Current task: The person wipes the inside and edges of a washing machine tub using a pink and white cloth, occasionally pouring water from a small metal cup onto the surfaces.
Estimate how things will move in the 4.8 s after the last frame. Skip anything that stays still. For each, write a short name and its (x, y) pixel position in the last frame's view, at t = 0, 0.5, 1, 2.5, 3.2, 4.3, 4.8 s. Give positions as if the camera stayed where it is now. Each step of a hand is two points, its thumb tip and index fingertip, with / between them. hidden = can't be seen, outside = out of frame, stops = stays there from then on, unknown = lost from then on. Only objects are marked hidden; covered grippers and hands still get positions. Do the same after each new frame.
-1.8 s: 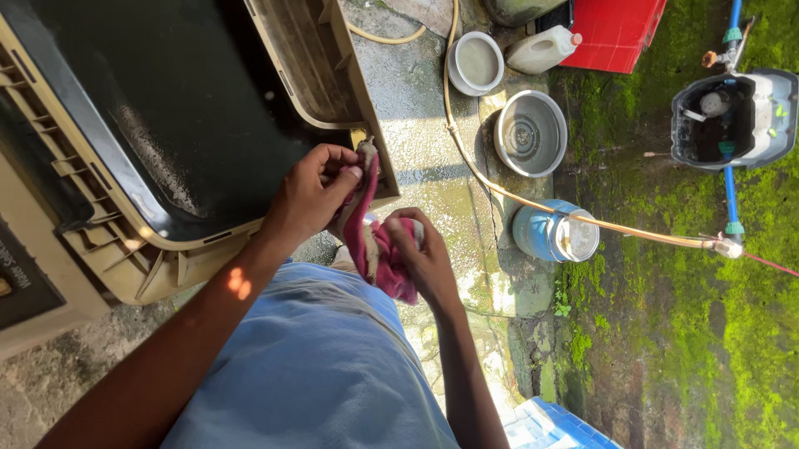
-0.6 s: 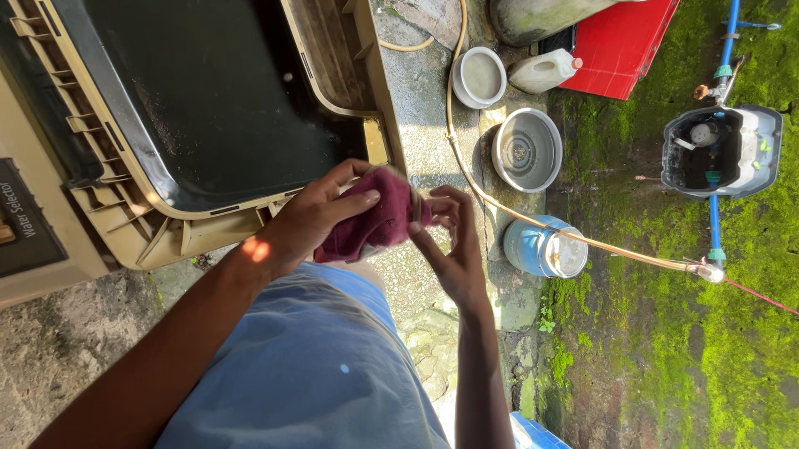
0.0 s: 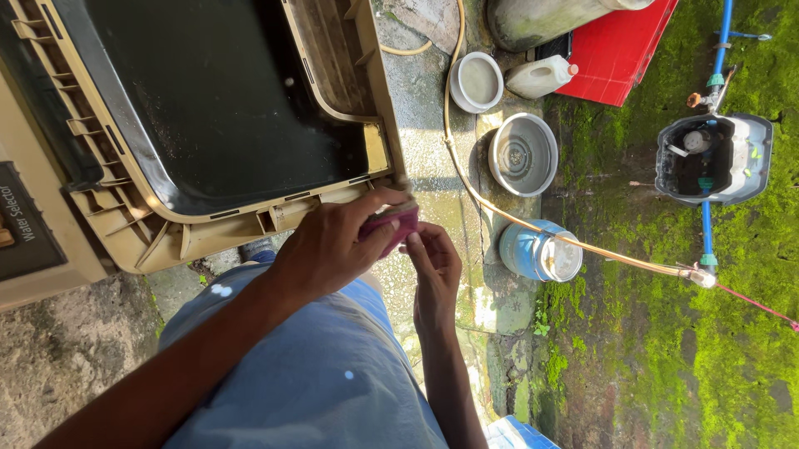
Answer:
pink and white cloth: (392, 227) (391, 241) (374, 198) (336, 228) (353, 217) (347, 202) (364, 178)
beige washing machine lid with dark panel: (206, 102) (206, 102) (206, 102) (275, 41) (312, 14) (269, 20) outside
left hand: (401, 237)/(399, 198) (397, 247)/(399, 235) (389, 164)/(378, 161) (354, 187)/(359, 178) (371, 169)/(365, 163) (373, 169)/(371, 171) (377, 121)/(390, 125)
right hand: (411, 239)/(408, 230) (415, 238)/(415, 229) (418, 172)/(418, 161) (416, 169)/(417, 154) (433, 166)/(438, 157) (426, 160)/(421, 157) (415, 161)/(412, 159)

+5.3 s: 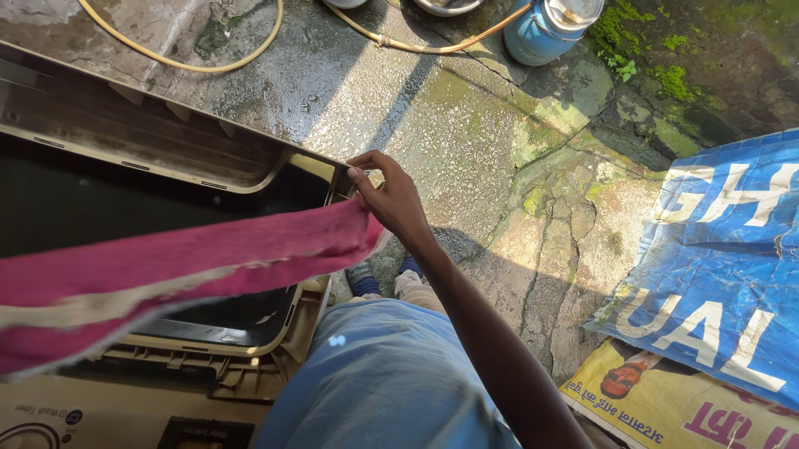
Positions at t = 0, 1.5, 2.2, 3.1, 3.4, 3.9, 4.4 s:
pink and white cloth: (200, 268) (181, 304) (198, 307) (240, 255) (204, 277) (211, 268) (198, 268)
beige washing machine lid with dark panel: (137, 212) (124, 193) (125, 194) (136, 201) (132, 216) stops
left hand: outside (323, 200)/(317, 193) (332, 197)/(325, 195) (323, 154)/(333, 143) (332, 172)/(335, 154) (310, 183)/(328, 176) (282, 207)/(299, 208)
right hand: (348, 169)/(351, 161) (349, 166)/(351, 160) (356, 161)/(355, 157) (368, 157)/(368, 152) (366, 157)/(376, 140) (334, 198)/(336, 175) (334, 234)/(318, 216)

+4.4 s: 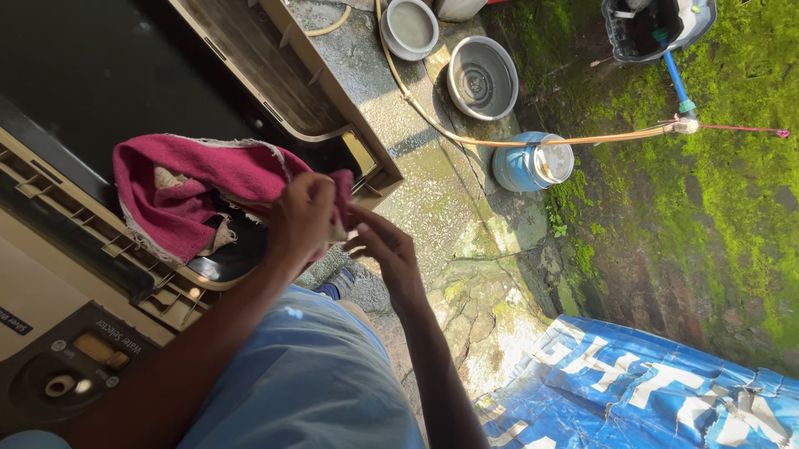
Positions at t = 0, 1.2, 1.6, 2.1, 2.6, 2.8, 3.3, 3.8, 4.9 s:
pink and white cloth: (212, 187) (253, 192) (234, 197) (216, 185) (218, 183) (217, 183) (223, 187) (225, 184) (227, 161)
beige washing machine lid with dark panel: (144, 94) (144, 94) (144, 94) (159, 98) (174, 91) (177, 86) (191, 97) (187, 93) (184, 96)
left hand: (324, 182)/(330, 192) (386, 185)/(382, 171) (384, 181)/(376, 185) (386, 183)/(377, 167) (386, 183)/(372, 172) (381, 182)/(372, 178) (386, 180)/(376, 174) (382, 183)/(372, 175) (371, 193)/(357, 194)
right hand: (362, 228)/(351, 207) (409, 194)/(418, 182) (405, 183)/(412, 168) (390, 180)/(398, 142) (389, 164)/(394, 168) (389, 168)/(395, 169) (395, 166)/(399, 166) (390, 166)/(395, 167) (419, 157)/(408, 155)

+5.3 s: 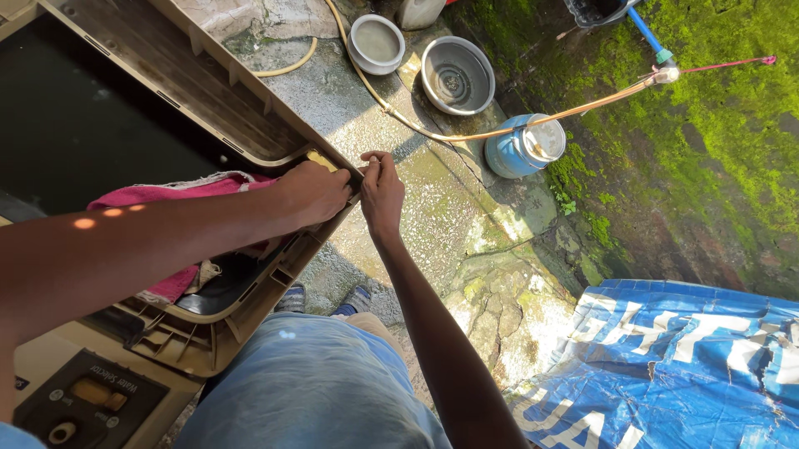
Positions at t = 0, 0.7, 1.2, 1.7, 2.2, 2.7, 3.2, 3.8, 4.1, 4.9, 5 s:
pink and white cloth: (181, 200) (249, 240) (197, 225) (215, 229) (220, 234) (283, 227) (285, 239) (281, 234) (272, 237) (275, 244) (277, 242)
left hand: (330, 204)/(329, 193) (350, 199)/(348, 185) (283, 197)/(303, 187) (290, 191)/(315, 199) (312, 212)/(311, 197) (291, 180)/(297, 181) (306, 189)/(308, 215) (296, 188)/(303, 179) (286, 181)/(297, 178) (307, 191)/(322, 200) (315, 205)/(327, 205)
right hand: (376, 159)/(365, 159) (379, 162)/(370, 158) (379, 162)/(369, 159) (345, 203)/(341, 203) (354, 203)/(351, 195) (367, 190)/(361, 183) (366, 182)/(359, 174) (360, 192)/(333, 189) (343, 203)/(308, 214) (343, 221)/(353, 205) (343, 220)/(348, 202)

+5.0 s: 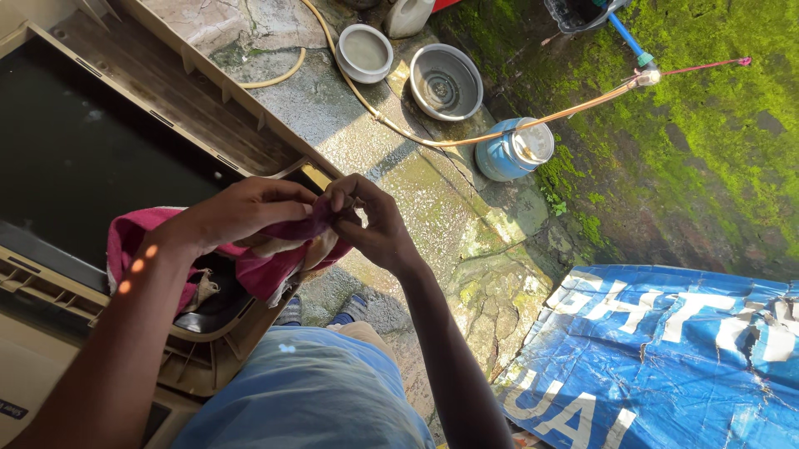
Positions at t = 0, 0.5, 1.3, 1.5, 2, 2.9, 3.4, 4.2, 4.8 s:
pink and white cloth: (268, 249) (261, 259) (187, 247) (183, 248) (185, 252) (217, 253) (254, 248) (261, 240) (241, 243)
beige washing machine lid with dark panel: (112, 162) (112, 162) (112, 162) (112, 162) (112, 162) (120, 198) (126, 193) (120, 187) (115, 192)
left hand: (305, 211)/(316, 211) (309, 214)/(325, 196) (327, 217)/(328, 227) (336, 229)/(333, 230) (302, 207)/(300, 204) (104, 209)/(82, 205) (188, 137)/(160, 157) (197, 120)/(141, 108) (159, 121)/(112, 115)
right hand: (333, 224)/(336, 206) (318, 237)/(315, 220) (334, 230)/(335, 193) (338, 231)/(344, 198) (362, 206)/(354, 189) (327, 210)/(334, 206) (346, 210)/(349, 205) (350, 214)/(351, 204) (326, 201)/(327, 199)

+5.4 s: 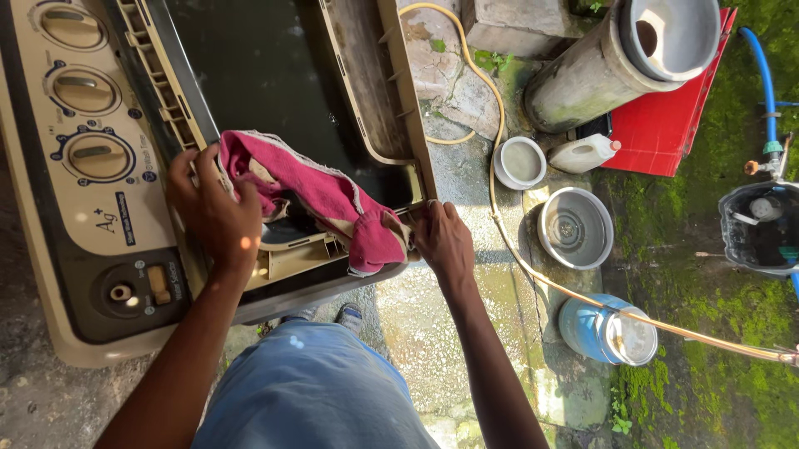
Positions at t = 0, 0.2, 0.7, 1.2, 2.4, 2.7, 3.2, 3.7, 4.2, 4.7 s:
pink and white cloth: (312, 200) (313, 199) (318, 200) (316, 200) (363, 211) (430, 236) (439, 200) (486, 258) (415, 264) (403, 262)
beige washing machine lid with dark panel: (275, 106) (271, 100) (272, 103) (261, 112) (277, 134) (275, 130) (280, 137) (270, 127) (284, 129) (289, 139)
left hand: (238, 180)/(216, 149) (237, 206)/(188, 177) (208, 202)/(163, 178) (178, 180)/(168, 181) (189, 174)/(187, 149) (187, 175)/(186, 151) (189, 174)/(185, 150) (181, 172)/(184, 152) (188, 168)/(190, 144) (182, 169)/(180, 140)
right hand: (425, 218)/(431, 217) (422, 218)/(429, 219) (428, 215)/(433, 211) (432, 213)/(433, 204) (407, 281)/(390, 280) (577, 225)/(533, 189) (514, 155)/(485, 137) (508, 170)/(488, 133) (413, 221)/(396, 196) (419, 234)/(406, 231)

